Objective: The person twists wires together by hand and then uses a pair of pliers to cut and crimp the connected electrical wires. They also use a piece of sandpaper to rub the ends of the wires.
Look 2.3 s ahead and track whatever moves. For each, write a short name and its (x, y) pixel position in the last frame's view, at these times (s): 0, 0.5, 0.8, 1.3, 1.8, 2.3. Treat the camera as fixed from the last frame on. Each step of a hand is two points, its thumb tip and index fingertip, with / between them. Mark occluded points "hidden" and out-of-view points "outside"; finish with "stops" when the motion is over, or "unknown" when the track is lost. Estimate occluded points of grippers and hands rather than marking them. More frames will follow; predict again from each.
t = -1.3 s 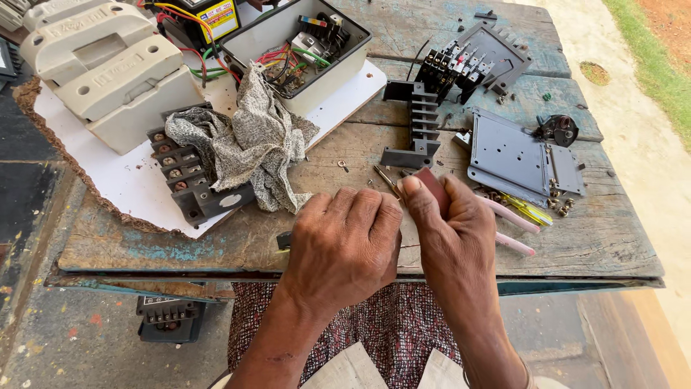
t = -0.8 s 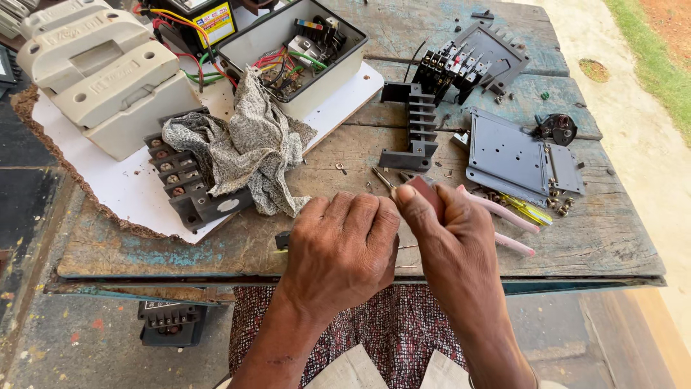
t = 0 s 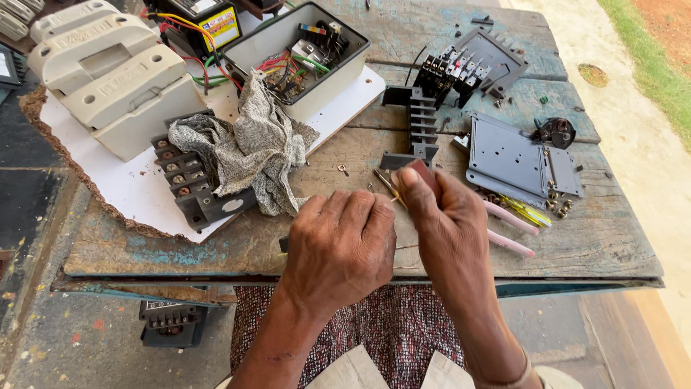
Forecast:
reddish-brown sandpaper piece: (420, 177) (446, 178) (443, 194) (446, 200) (448, 205) (448, 205)
black triple coil assembly with copper wires: (285, 244) (383, 240) (368, 205) (366, 186) (358, 188) (353, 199)
left hand: (381, 214)/(381, 203) (358, 192)/(364, 188) (345, 142)/(346, 151) (310, 138)/(324, 149) (298, 171)/(311, 180) (307, 187)/(315, 199)
right hand: (408, 171)/(399, 199) (449, 182)/(459, 202) (448, 183)/(463, 169) (417, 204)/(403, 179) (402, 216)/(391, 199) (384, 222)/(387, 198)

